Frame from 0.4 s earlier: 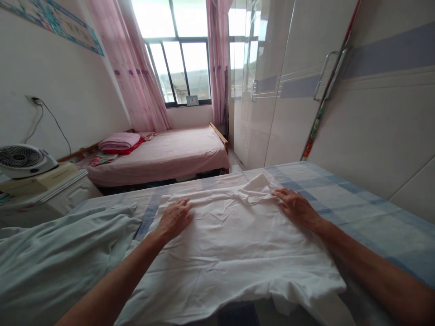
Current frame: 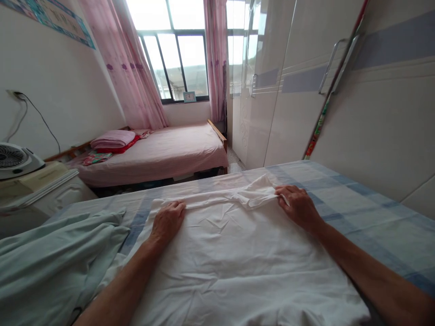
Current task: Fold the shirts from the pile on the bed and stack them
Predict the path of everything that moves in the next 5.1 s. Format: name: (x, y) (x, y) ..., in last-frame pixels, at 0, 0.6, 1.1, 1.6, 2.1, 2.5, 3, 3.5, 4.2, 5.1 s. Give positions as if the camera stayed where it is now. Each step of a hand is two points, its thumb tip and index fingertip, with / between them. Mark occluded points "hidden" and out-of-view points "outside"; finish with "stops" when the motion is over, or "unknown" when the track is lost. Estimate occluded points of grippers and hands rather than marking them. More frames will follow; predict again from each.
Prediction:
white T-shirt with pink lettering: (232, 252) (237, 258) (233, 257) (234, 254) (232, 252) (231, 256) (231, 255) (227, 251) (224, 257) (233, 254)
left hand: (183, 209)/(187, 208) (175, 213)/(181, 211) (168, 206)/(172, 203) (186, 209)/(190, 204) (219, 209)/(218, 196) unknown
right hand: (280, 198)/(275, 197) (276, 201)/(276, 202) (276, 197)/(276, 200) (281, 189)/(280, 196) (275, 187)/(275, 191) (270, 187)/(264, 185) (272, 183)/(272, 185) unknown

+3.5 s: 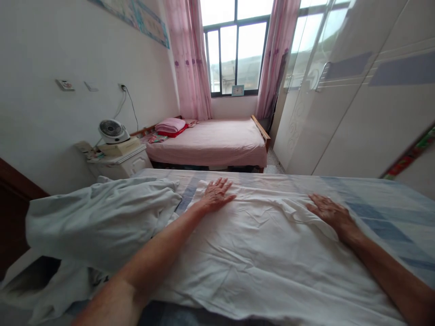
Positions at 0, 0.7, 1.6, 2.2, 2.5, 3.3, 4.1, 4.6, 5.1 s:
white T-shirt with pink lettering: (262, 246) (258, 250) (268, 251) (262, 248) (261, 248) (263, 250) (260, 250) (263, 256) (261, 254)
left hand: (234, 199)/(233, 185) (215, 194)/(221, 195) (279, 215)/(290, 216) (279, 196)/(276, 188) (276, 199)/(277, 191) (250, 208)/(258, 200) (206, 189)/(210, 188) (200, 210)/(202, 213) (228, 207)/(231, 197)

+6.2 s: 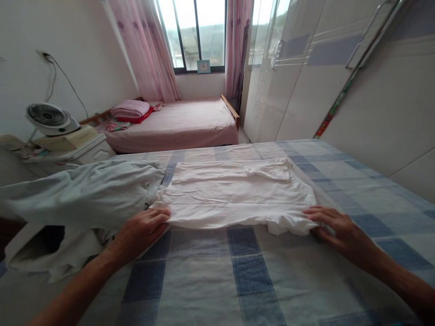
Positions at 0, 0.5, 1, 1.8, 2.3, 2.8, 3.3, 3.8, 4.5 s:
white T-shirt with pink lettering: (232, 195) (237, 178) (233, 179) (234, 181) stops
left hand: (168, 224)/(170, 222) (177, 167)/(173, 174) (178, 177)/(175, 167) (174, 177)/(171, 171) (178, 182)/(182, 176) (177, 180)/(178, 173) (173, 180)/(173, 175) (191, 195)/(189, 182) (180, 161)/(176, 168)
right hand: (312, 228)/(304, 222) (303, 170)/(295, 175) unknown

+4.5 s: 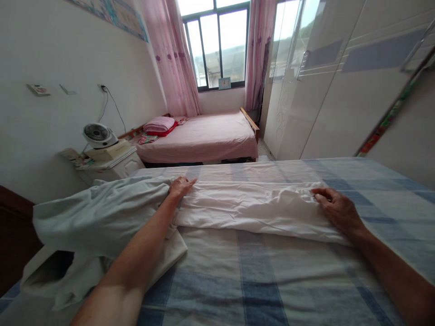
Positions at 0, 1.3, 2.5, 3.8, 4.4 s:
left hand: (194, 180)/(190, 186) (251, 181)/(256, 181) (280, 191)/(277, 186) (296, 179)/(291, 187) (292, 201)/(291, 192)
right hand: (317, 195)/(312, 193) (308, 195)/(303, 195) (324, 185)/(318, 183) (325, 194)/(319, 199) (315, 192)/(311, 193)

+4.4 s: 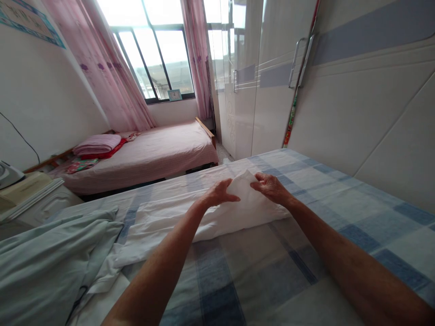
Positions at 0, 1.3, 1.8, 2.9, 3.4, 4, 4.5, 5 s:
white T-shirt with pink lettering: (212, 213) (208, 215) (207, 213) (207, 214) (209, 213) (207, 213) (206, 211) (203, 214)
left hand: (238, 197)/(237, 189) (222, 204)/(225, 204) (223, 208)/(220, 213) (219, 213)/(219, 202) (177, 222)/(172, 211) (162, 220)/(150, 214) stops
right hand: (252, 184)/(250, 186) (262, 192)/(257, 192) (256, 195)/(255, 196) (243, 197)/(241, 184) (234, 203)/(233, 192) (234, 203)/(232, 193) (234, 204)/(232, 197) (240, 193)/(238, 184)

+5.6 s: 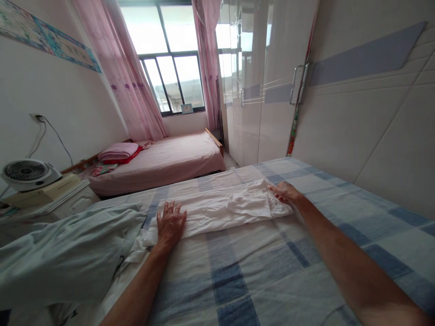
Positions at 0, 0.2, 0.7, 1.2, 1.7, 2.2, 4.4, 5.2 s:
white T-shirt with pink lettering: (217, 207) (216, 208) (217, 209) (218, 209) (217, 209) (224, 209) hidden (185, 217)
left hand: (184, 212)/(180, 205) (184, 212)/(181, 205) (188, 211)/(187, 204) (241, 217)/(235, 201) (239, 217)/(235, 203) (225, 208)/(222, 196) (154, 205)/(177, 200) (152, 224)/(155, 213)

